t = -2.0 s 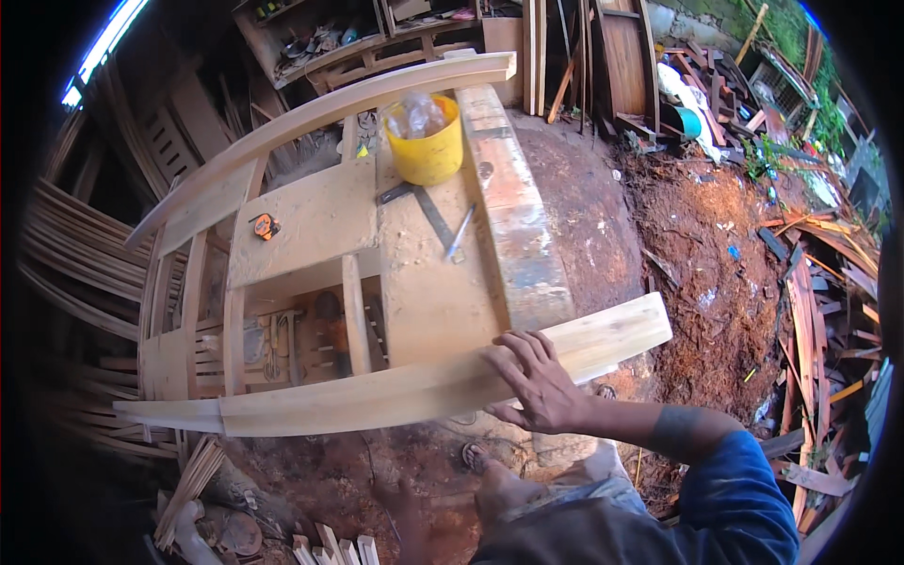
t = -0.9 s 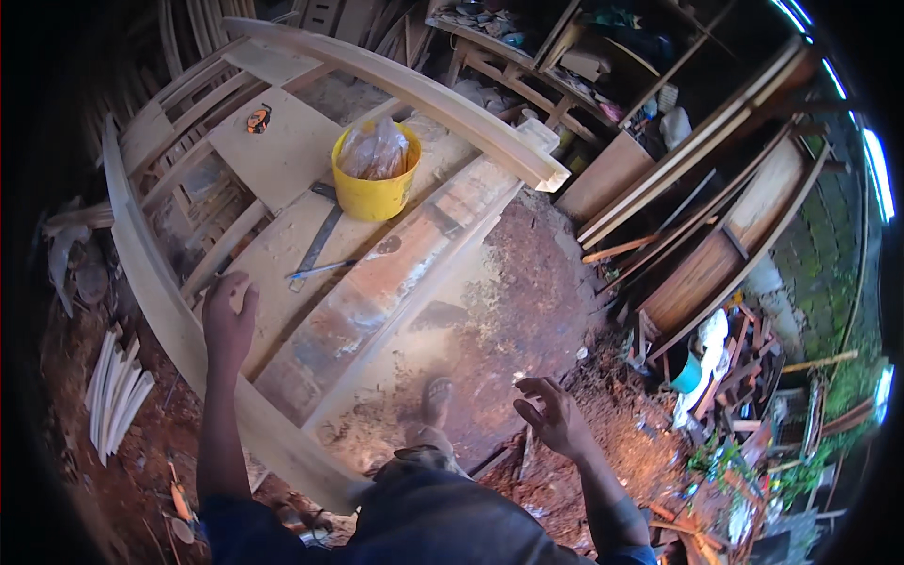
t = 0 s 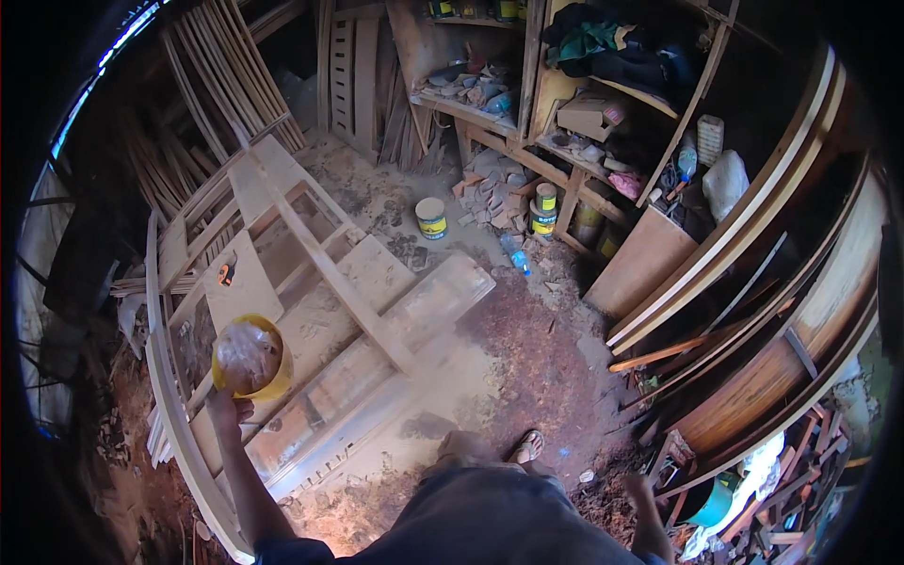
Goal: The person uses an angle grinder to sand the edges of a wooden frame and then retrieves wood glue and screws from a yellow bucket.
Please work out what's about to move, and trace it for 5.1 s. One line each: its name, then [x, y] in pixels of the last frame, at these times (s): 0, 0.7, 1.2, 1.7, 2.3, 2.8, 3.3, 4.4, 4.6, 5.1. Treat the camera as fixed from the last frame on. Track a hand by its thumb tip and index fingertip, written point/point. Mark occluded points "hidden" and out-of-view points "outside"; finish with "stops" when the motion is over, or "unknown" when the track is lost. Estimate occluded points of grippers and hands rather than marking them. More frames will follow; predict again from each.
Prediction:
yellow plastic bucket: [253, 359] [490, 209] [534, 178] [505, 174] [420, 237] [332, 321] [314, 362] [316, 384] [316, 381] [318, 375]
small clear plastic bag with contents: [246, 355] [501, 181] [543, 159] [502, 135] [393, 183] [304, 304] [295, 382] [305, 374] stops
left hand: [230, 382]/[234, 383] [458, 198]/[458, 189] [507, 172]/[495, 159] [479, 180]/[473, 181] [400, 273]/[387, 270] [314, 368]/[315, 356] [302, 405]/[313, 406] [292, 416]/[300, 419] [289, 420]/[288, 433] [271, 362]/[251, 370]
right hand: [623, 482]/[623, 481] [502, 197]/[492, 176] [559, 167]/[550, 152] [517, 131]/[499, 127] [402, 158]/[371, 167] [316, 277]/[289, 286] [311, 378]/[305, 373] [313, 406]/[300, 394] [333, 318]/[325, 304] [611, 183]/[617, 182]

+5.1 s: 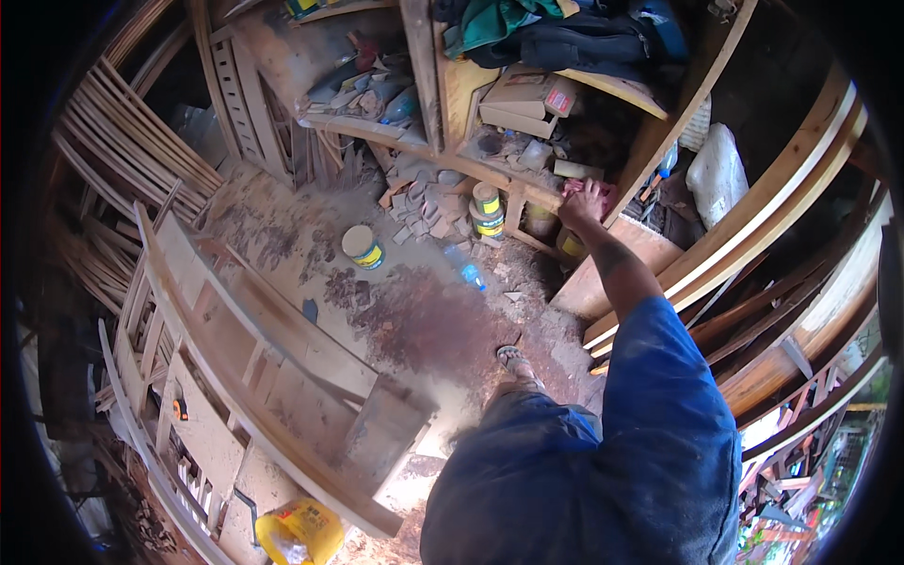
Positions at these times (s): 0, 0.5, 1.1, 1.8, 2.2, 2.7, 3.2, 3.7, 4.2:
yellow plastic bucket: [301, 534] [301, 534] [301, 534] [301, 534] [301, 534] [301, 534] [298, 534] [245, 527] [239, 485]
small clear plastic bag with contents: [291, 547] [291, 547] [291, 547] [291, 547] [291, 547] [291, 547] [289, 545] [242, 540] hidden
pink plastic bag: [588, 195] [535, 200] [455, 300] outside outside outside [267, 505] [265, 512] [282, 512]
left hand: outside [466, 303]/[463, 297] [439, 324]/[443, 319] outside outside outside [285, 521]/[264, 515] [283, 513]/[266, 505] [282, 502]/[264, 496]
right hand: [566, 197]/[574, 190] [533, 235]/[534, 233] [470, 305]/[456, 283] [395, 561]/[381, 561] outside [244, 543]/[232, 545] [294, 526]/[311, 504] [269, 524]/[271, 512] [274, 479]/[247, 457]

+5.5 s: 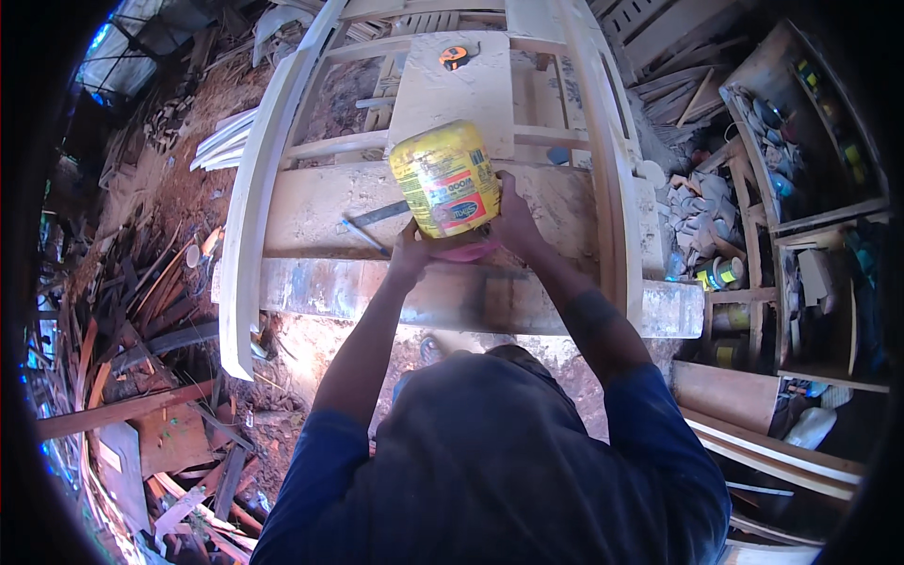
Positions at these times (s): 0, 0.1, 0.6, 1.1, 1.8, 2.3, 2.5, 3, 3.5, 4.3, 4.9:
yellow plastic bucket: [445, 179] [448, 180] [447, 172] [454, 154] [473, 117] [465, 112] stops
pink plastic bag: [463, 250] [464, 250] [463, 251] [462, 240] [462, 229] [469, 221] [496, 221] [757, 437] [796, 366] [809, 329] [811, 329]
left hand: [452, 242]/[441, 219] [450, 242]/[440, 220] [439, 240]/[437, 215] [432, 249]/[430, 212] [426, 279]/[415, 251] [411, 242]/[417, 246] [410, 218]/[418, 217] [724, 323]/[710, 332] [743, 361]/[744, 353] [694, 386]/[687, 377] [450, 493]/[443, 486]
right hand: [486, 208]/[494, 175] [487, 211]/[496, 177] [494, 194]/[500, 163] [485, 183]/[505, 148] [503, 119]/[498, 135] [506, 172]/[509, 171] [522, 158]/[515, 164] [709, 352]/[685, 353] [811, 349]/[805, 351] [797, 298]/[807, 297] [636, 235]/[639, 204]

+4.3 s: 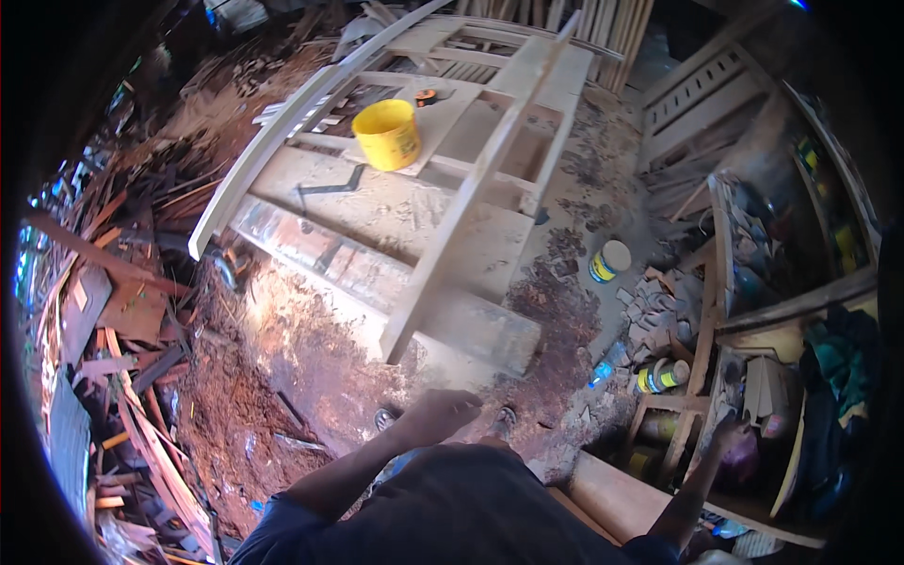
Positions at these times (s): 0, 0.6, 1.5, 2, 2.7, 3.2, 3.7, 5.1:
yellow plastic bucket: [387, 134] [387, 134] [253, 122] [144, 193] [192, 200] [221, 139] [286, 139] [286, 140]
left hand: [474, 412]/[477, 404] [253, 390]/[255, 387] [216, 345]/[219, 350] [173, 295]/[176, 297] [178, 263]/[181, 265] [212, 231]/[213, 233] [266, 130]/[268, 132] [432, 78]/[437, 79]
right hand: [731, 411]/[746, 414] [413, 219]/[418, 193] [258, 153]/[253, 144] [149, 194]/[154, 194] [198, 209]/[198, 214] [213, 152]/[220, 153] [282, 156]/[284, 159] [238, 123]/[240, 126]

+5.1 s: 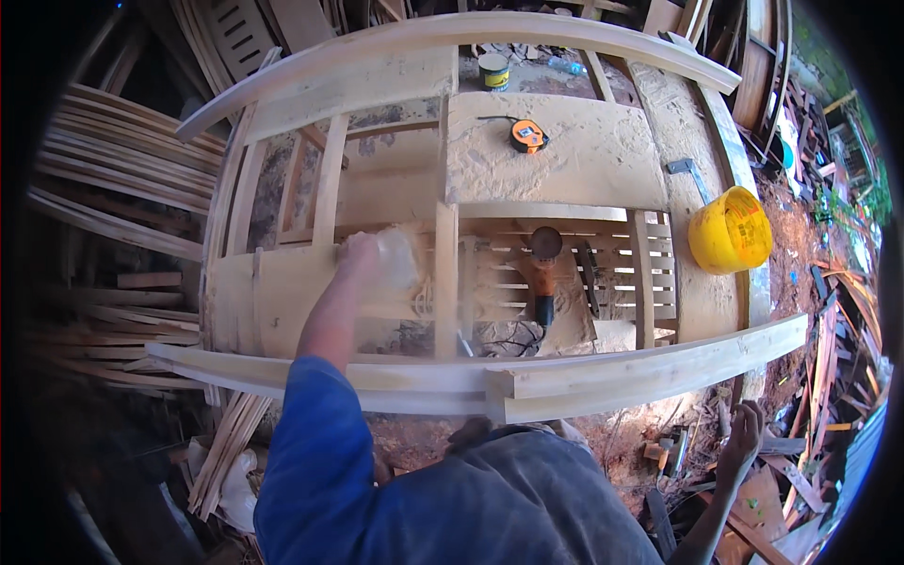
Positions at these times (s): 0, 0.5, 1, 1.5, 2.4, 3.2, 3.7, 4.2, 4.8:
large translucent white plastic bag: [394, 260] [388, 221] [773, 250] [771, 214] [729, 218] [772, 219] [772, 221] [781, 180] [778, 202]
left hand: [369, 256]/[368, 249] [326, 89]/[308, 93] [844, 160]/[829, 152] [727, 210]/[718, 201] [716, 191]/[707, 197] [784, 135]/[784, 144] [786, 189]/[773, 179] [761, 184]/[751, 160] [774, 219]/[770, 195]
right hand: [744, 417]/[741, 410] [694, 369]/[683, 362] [800, 281]/[754, 232] [806, 202]/[796, 180] [742, 249]/[751, 219] [786, 207]/[784, 203] [790, 199]/[788, 193] [815, 190]/[813, 178] [781, 211]/[779, 190]

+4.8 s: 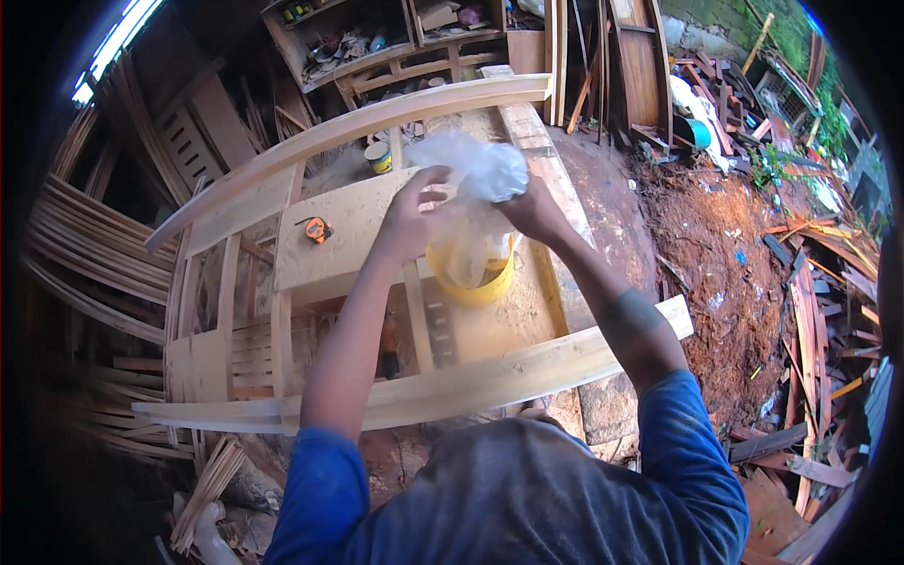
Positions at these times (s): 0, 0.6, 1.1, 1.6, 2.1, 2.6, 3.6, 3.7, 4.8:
large translucent white plastic bag: [473, 191] [469, 254] [552, 351] [742, 382] [772, 360] [755, 242] [639, 117] [638, 114] [536, 39]
left hand: [460, 213]/[459, 191] [460, 260]/[472, 256] [538, 338]/[541, 324] [746, 405]/[759, 388] [771, 342]/[767, 348] [743, 242]/[749, 246] [622, 117]/[630, 116] [622, 114]/[628, 114] [528, 38]/[529, 42]
right hand: [480, 198]/[482, 176] [462, 309]/[504, 277] [526, 358]/[515, 347] [728, 366]/[720, 359] [784, 363]/[785, 354] [763, 246]/[767, 234] [648, 111]/[645, 109] [646, 105]/[643, 103] [546, 39]/[535, 29]

